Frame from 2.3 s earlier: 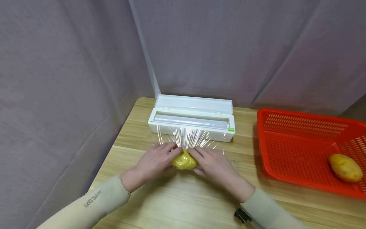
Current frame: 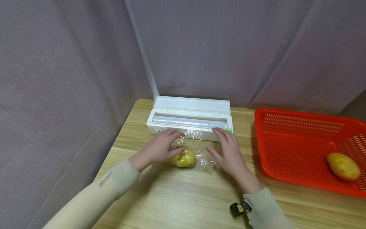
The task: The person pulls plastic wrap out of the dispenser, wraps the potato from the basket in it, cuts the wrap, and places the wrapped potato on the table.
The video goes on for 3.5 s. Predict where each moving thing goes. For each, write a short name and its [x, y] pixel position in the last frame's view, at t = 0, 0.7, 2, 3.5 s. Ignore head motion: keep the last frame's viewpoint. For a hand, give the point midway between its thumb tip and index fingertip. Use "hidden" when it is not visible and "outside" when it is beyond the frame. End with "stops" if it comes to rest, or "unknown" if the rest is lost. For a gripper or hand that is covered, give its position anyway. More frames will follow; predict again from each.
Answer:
green slide cutter: [229, 130] [229, 130] [229, 130] [169, 124]
left hand: [192, 142] [220, 126] [233, 129] [175, 124]
right hand: [215, 137] [233, 127] stops

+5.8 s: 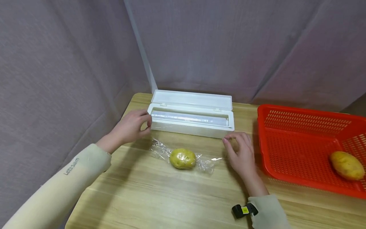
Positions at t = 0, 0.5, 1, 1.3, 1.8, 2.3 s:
left hand: [155, 127] [149, 140] [146, 157] [149, 163] [153, 161] [163, 156]
right hand: [231, 139] [230, 150] [227, 164] [227, 169] [223, 169] [219, 162]

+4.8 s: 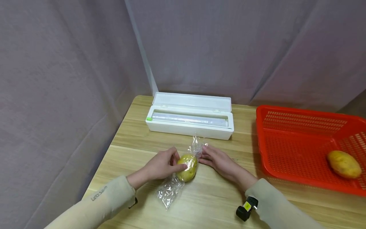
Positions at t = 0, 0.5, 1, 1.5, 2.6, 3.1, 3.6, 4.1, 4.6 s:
clear plastic wrap sheet: [185, 169] [187, 171] [187, 171] [184, 177] [183, 177] [181, 176] [187, 166] [186, 162] [190, 160]
right hand: [207, 146] [208, 139] [206, 137] [199, 149] [193, 166] [192, 165] [200, 160] [204, 158] [207, 162]

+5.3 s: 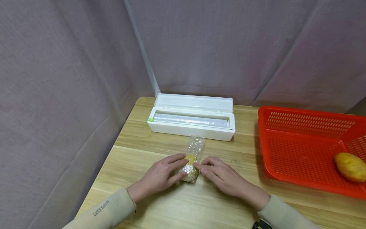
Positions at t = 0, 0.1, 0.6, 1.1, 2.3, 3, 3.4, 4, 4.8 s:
clear plastic wrap sheet: [193, 160] [193, 160] [193, 161] [192, 161] [191, 165] [187, 170] [187, 171] [188, 169] [188, 165]
left hand: [193, 167] [193, 167] [192, 167] [191, 168] [192, 168] [187, 169] [186, 169] [189, 169] [186, 169]
right hand: [204, 165] [205, 165] [213, 151] [212, 146] [201, 143] [194, 162] [192, 167] [194, 167] [196, 164]

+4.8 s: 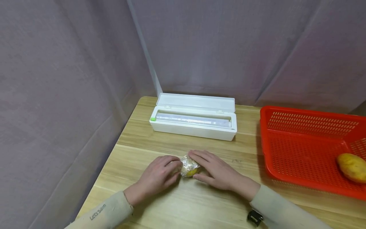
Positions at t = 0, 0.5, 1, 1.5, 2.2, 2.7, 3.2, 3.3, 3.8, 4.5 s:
yellow potato: [190, 166] [189, 165] [190, 164] [192, 164] [193, 162] [193, 160] [193, 155] [193, 155] [191, 154] [212, 169]
clear plastic wrap sheet: [189, 165] [189, 164] [190, 163] [192, 164] [193, 161] [193, 159] [192, 155] [192, 155] [190, 154] [210, 169]
left hand: [187, 168] [185, 166] [188, 164] [190, 162] [194, 163] [193, 157] [192, 149] [192, 148] [184, 145] [186, 147]
right hand: [198, 164] [199, 165] [200, 164] [202, 162] [203, 158] [204, 158] [200, 154] [199, 154] [196, 153] [216, 168]

